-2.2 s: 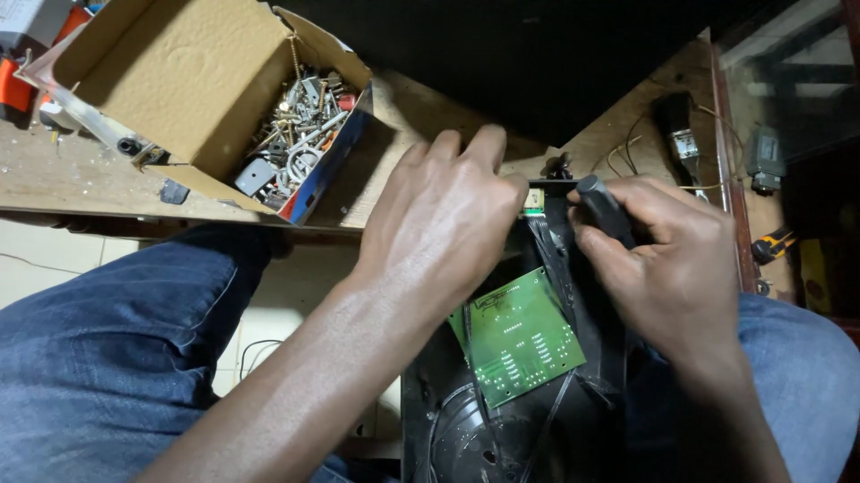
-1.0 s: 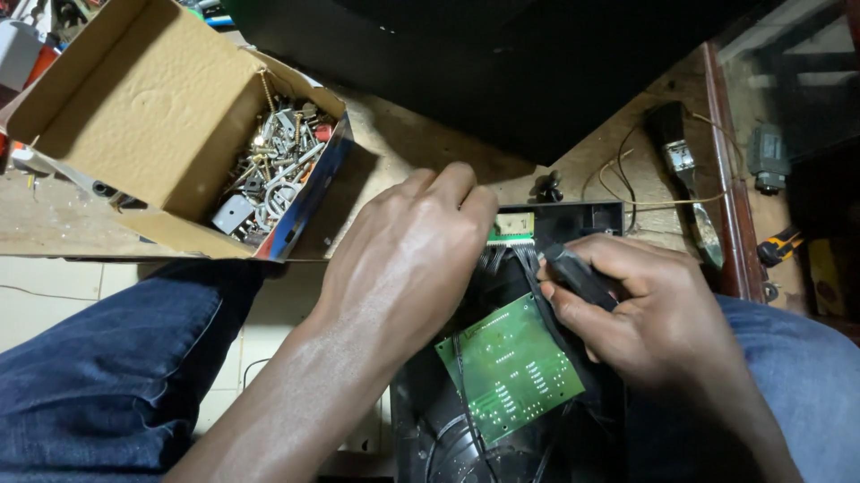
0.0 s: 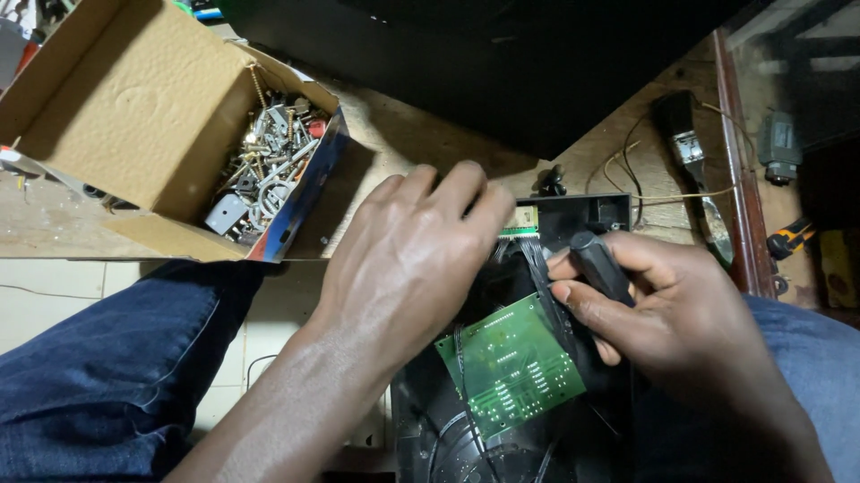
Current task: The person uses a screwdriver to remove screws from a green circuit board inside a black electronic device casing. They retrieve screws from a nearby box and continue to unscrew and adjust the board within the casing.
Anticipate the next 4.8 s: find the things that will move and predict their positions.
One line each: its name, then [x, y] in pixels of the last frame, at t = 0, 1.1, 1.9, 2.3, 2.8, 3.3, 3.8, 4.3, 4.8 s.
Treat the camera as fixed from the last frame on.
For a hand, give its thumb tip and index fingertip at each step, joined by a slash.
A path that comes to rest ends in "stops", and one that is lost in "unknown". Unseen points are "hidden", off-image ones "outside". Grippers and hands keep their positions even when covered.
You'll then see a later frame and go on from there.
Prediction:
black-handled screwdriver: [601, 268] [596, 250] [575, 257] [576, 257] [606, 259] [561, 233] [547, 234] [550, 227] [570, 201]
left hand: [467, 223]/[492, 193] [432, 236]/[457, 221] [444, 233]/[473, 214] [432, 242]/[456, 226] [451, 245]/[458, 230] [434, 241]/[445, 237] [441, 235]/[455, 228] [449, 235]/[463, 226] [445, 226]/[460, 223]
right hand: [557, 290]/[552, 282] [544, 273]/[546, 269] [543, 266]/[539, 257] [543, 262]/[540, 256] [573, 260]/[567, 248] [549, 233]/[543, 217] [551, 234]/[529, 216] [557, 226]/[537, 204] [535, 207]/[558, 213]

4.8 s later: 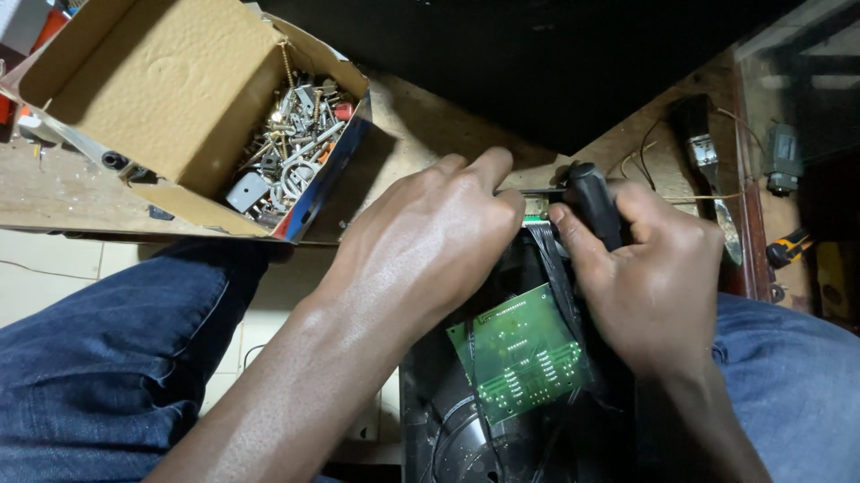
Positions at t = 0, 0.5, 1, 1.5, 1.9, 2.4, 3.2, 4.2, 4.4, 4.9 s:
black-handled screwdriver: [595, 204] [596, 200] [606, 204] [649, 193] [636, 193] [628, 194] [646, 193] [636, 176] [639, 187] [630, 184]
left hand: [469, 223]/[483, 221] [465, 224]/[483, 219] [473, 222]/[479, 221] [468, 223]/[479, 226] [475, 225]/[480, 224] [476, 224]/[484, 220] [476, 217]/[483, 207] [467, 210]/[477, 209] [477, 213]/[481, 200] [472, 213]/[481, 212]
right hand: [560, 209]/[582, 216] [559, 207]/[579, 213] [563, 209]/[586, 225] [636, 197]/[644, 170] [614, 198]/[641, 183] [608, 197]/[633, 175] [583, 182]/[637, 176] [566, 200]/[640, 151] [561, 171]/[641, 132] [583, 183]/[627, 162]

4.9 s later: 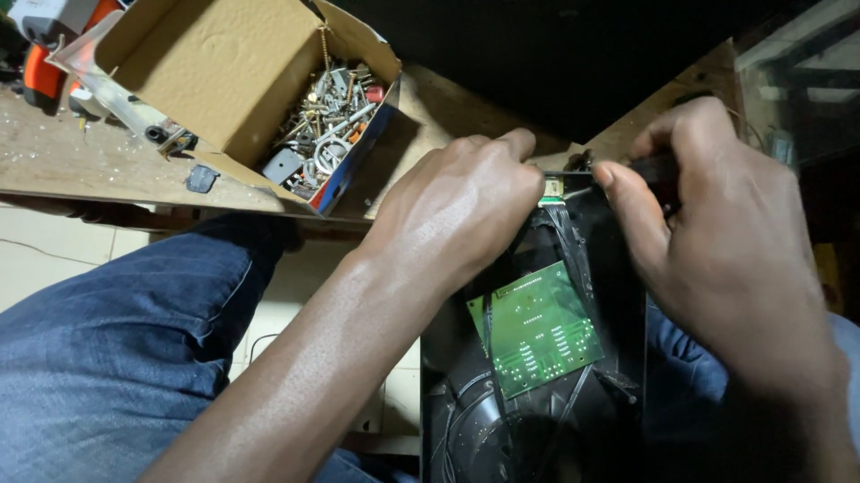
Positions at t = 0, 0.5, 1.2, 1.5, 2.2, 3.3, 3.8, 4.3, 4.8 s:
black-handled screwdriver: [648, 172] [645, 180] [661, 176] [659, 171] [650, 175] [645, 175] [643, 171] [694, 196] [665, 219]
black plastic device casing: [533, 342] [533, 342] [535, 340] [533, 342] [534, 343] [549, 347] [557, 351] [550, 349] [563, 360]
small green USB port board: [552, 192] [550, 191] [552, 190] [549, 189] [551, 190] [553, 190] [559, 198] [563, 215] [550, 226]
left hand: [492, 201]/[500, 201] [489, 204]/[491, 201] [499, 205]/[495, 205] [490, 205]/[498, 193] [482, 206]/[495, 196] [509, 190]/[506, 194] [513, 199]/[508, 205] [490, 222]/[540, 184] [183, 103]/[225, 85]
right hand: [602, 171]/[644, 152] [583, 186]/[653, 181] [591, 151]/[669, 145] [584, 148]/[658, 135] [589, 195]/[646, 137] [605, 173]/[637, 172] [607, 169]/[634, 168] [664, 200]/[698, 170] [677, 206]/[677, 199]

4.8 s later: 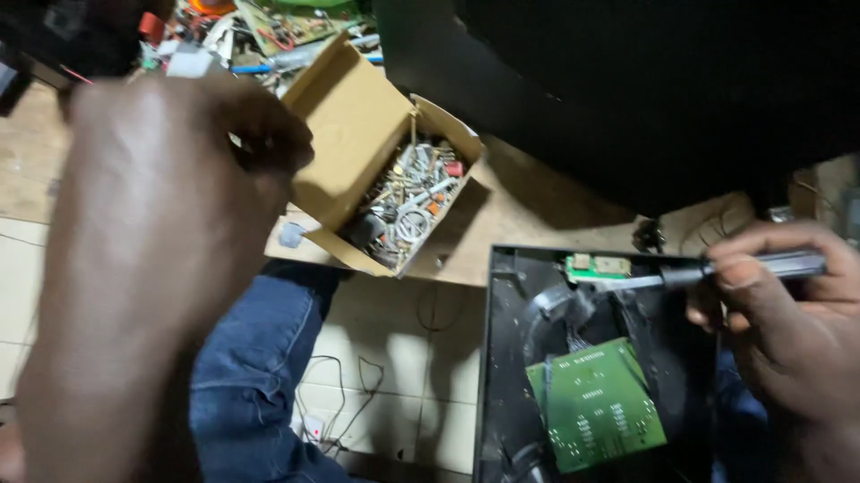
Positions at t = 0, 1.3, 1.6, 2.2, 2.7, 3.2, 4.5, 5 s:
black-handled screwdriver: [712, 272] [678, 290] [675, 288] [670, 287] [666, 284] [668, 283] [689, 283] [699, 286]
black plastic device casing: [598, 405] [588, 399] [583, 398] stops
left hand: [271, 152]/[306, 136] [382, 193]/[388, 175] [346, 193]/[372, 183] [325, 203]/[359, 205] [346, 197]/[376, 193] [317, 160]/[334, 163] [391, 143]/[407, 156] [397, 143]/[401, 147]
right hand: [726, 261]/[726, 252] [673, 256]/[696, 271] [671, 253]/[690, 268] [670, 254]/[694, 268] [666, 254]/[692, 266] [668, 250]/[694, 265] [693, 243]/[703, 266] [709, 242]/[718, 265]

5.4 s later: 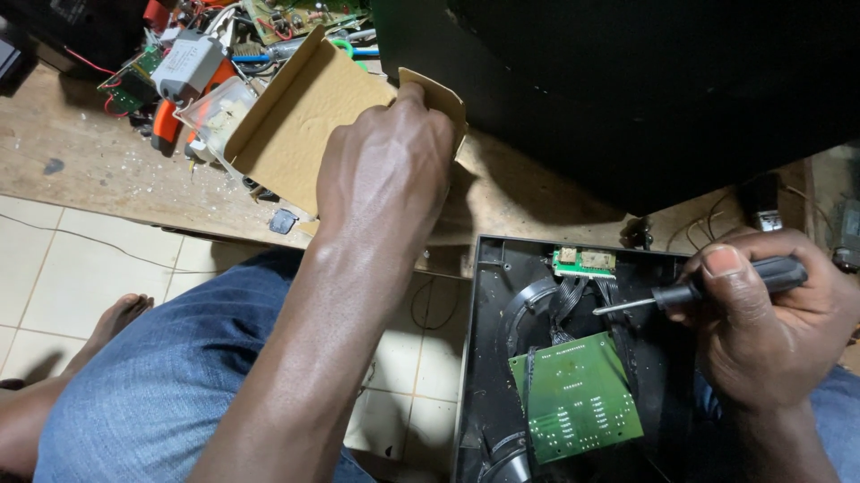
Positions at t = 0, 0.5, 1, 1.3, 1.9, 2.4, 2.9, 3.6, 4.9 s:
black-handled screwdriver: [700, 290] [752, 300] [732, 294] [738, 291] [619, 275] [604, 256] [588, 248] [588, 241] [598, 246]
black plastic device casing: [579, 396] [579, 396] [579, 396] [579, 396] [564, 393] [550, 391] [544, 393] [543, 395] [537, 404]
small metal screw: hidden hidden [643, 239] [644, 244] [561, 255] hidden hidden hidden hidden
left hand: [401, 144]/[407, 156] [468, 161]/[468, 156] [637, 235]/[640, 233] [638, 235]/[644, 244] [550, 257]/[572, 231] [535, 243]/[528, 224] [533, 245]/[521, 213] [527, 242]/[523, 208] [514, 274]/[521, 262]
right hand: [715, 246]/[714, 269] [776, 240]/[763, 265] [638, 253]/[657, 234] [647, 247]/[661, 232] [569, 273]/[569, 248] [568, 272]/[558, 244] [573, 277]/[545, 245] [559, 271]/[542, 251] [559, 271]/[547, 251]

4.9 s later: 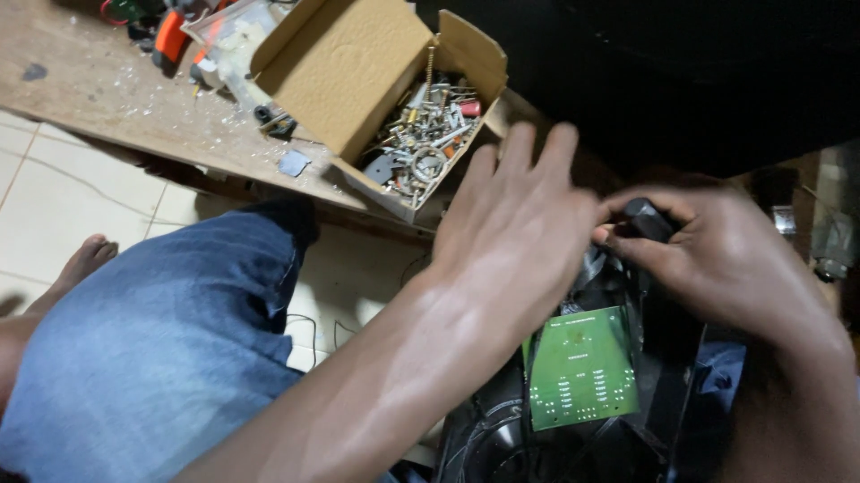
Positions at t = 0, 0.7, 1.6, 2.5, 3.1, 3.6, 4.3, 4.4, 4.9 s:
black-handled screwdriver: [648, 221] [702, 220] [680, 211] [676, 212] [731, 196] [691, 231] [676, 224] stops
left hand: [560, 242]/[565, 231] [587, 208]/[595, 200] [591, 217]/[586, 232] [564, 222]/[587, 219] [525, 226]/[569, 226] [547, 260]/[573, 251] [568, 276]/[577, 253] [565, 275]/[573, 265] [563, 265]/[584, 237]
right hand: [604, 244]/[591, 223] [624, 217]/[625, 203] [607, 220]/[614, 215] [608, 219]/[621, 210] [693, 175]/[666, 195] [699, 208]/[704, 210] [688, 202]/[704, 209] [686, 202]/[697, 209] [681, 210]/[691, 205]

